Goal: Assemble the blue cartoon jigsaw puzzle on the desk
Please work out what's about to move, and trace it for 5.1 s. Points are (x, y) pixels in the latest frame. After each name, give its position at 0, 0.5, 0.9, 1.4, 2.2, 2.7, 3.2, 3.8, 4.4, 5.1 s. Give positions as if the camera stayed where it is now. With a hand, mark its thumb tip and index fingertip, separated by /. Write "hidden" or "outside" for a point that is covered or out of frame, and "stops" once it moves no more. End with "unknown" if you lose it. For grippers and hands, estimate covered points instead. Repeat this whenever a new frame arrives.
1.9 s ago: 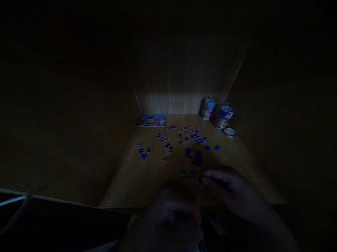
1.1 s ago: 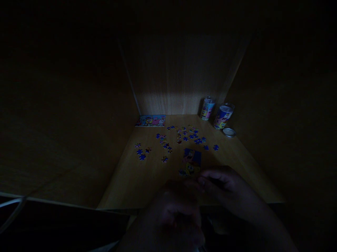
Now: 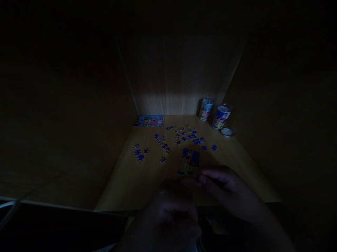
left hand: (205, 226)/(189, 236) (207, 227)/(189, 234) (204, 210)/(188, 224) (183, 163)/(184, 148) (182, 167)/(184, 171) (170, 163)/(174, 165) (176, 167)/(180, 166) (176, 167)/(179, 167) (176, 166)/(181, 167) (178, 167)/(181, 167)
right hand: (197, 178)/(198, 191) (197, 179)/(197, 192) (197, 174)/(196, 185) (192, 170)/(186, 169) (195, 163)/(192, 161) (195, 164)/(191, 158) (193, 166)/(189, 157) stops

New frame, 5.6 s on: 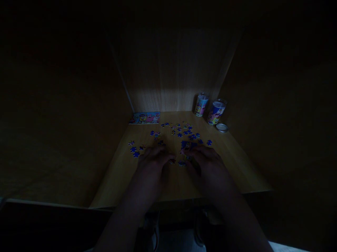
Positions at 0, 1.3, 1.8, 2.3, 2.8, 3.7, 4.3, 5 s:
dark red and blue puzzle piece: (173, 161) (174, 161) (175, 162) (174, 160) (174, 162) (172, 153) (170, 148) (170, 148)
left hand: (163, 164)/(177, 159) (169, 160)/(173, 161) (172, 164)/(174, 164) (170, 162)/(174, 162) (172, 161)/(178, 163) (171, 160)/(169, 164) (142, 156)/(148, 145) (155, 158)/(159, 156)

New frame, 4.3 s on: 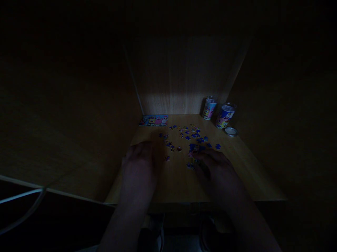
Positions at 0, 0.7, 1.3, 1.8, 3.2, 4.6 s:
blue and pink puzzle piece: (167, 158) (168, 158) (169, 160) hidden (183, 166) (178, 161)
left hand: (152, 156)/(158, 146) (164, 159)/(168, 157) (158, 159)/(165, 153) (166, 160)/(170, 160) (181, 170)/(187, 171) (168, 157)/(170, 147)
right hand: (198, 164)/(193, 156) (197, 164)/(192, 156) (197, 164)/(192, 157) (197, 164)/(192, 156) (197, 164)/(192, 156) (192, 172)/(187, 164)

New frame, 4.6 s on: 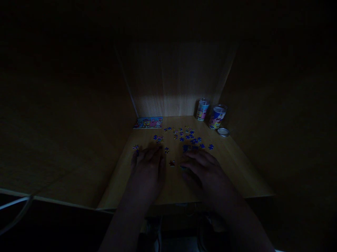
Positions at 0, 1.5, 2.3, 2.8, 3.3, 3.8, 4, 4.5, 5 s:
blue and pink puzzle piece: (172, 163) (174, 166) (176, 168) (176, 168) (169, 160) hidden hidden hidden (168, 157)
left hand: (163, 159)/(164, 150) (169, 167)/(175, 162) (171, 169)/(176, 168) (172, 169)/(176, 167) (167, 162)/(169, 162) (174, 169)/(180, 163) (175, 170)/(180, 166) (173, 167)/(176, 166) (161, 161)/(168, 158)
right hand: (186, 173)/(181, 166) (196, 164)/(188, 162) (189, 170)/(184, 169) (189, 169)/(184, 168) (191, 167)/(186, 167) stops

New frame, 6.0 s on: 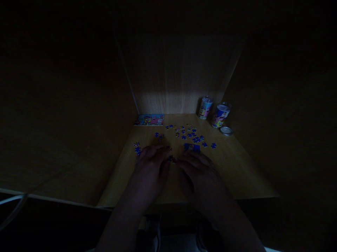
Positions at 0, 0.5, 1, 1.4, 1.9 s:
left hand: (167, 160)/(172, 151) (167, 161)/(171, 160) (169, 161)/(173, 157) (169, 162)/(174, 161) (168, 162)/(176, 161)
right hand: (182, 174)/(173, 163) (183, 174)/(174, 164) (183, 174)/(174, 163) (186, 170)/(176, 162) (200, 161)/(195, 159)

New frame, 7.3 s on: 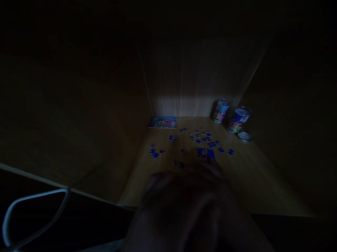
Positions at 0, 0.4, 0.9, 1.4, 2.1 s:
right hand: (195, 185)/(184, 177) (230, 163)/(224, 161) (222, 165)/(216, 163) (219, 165)/(213, 163) (217, 165)/(211, 164)

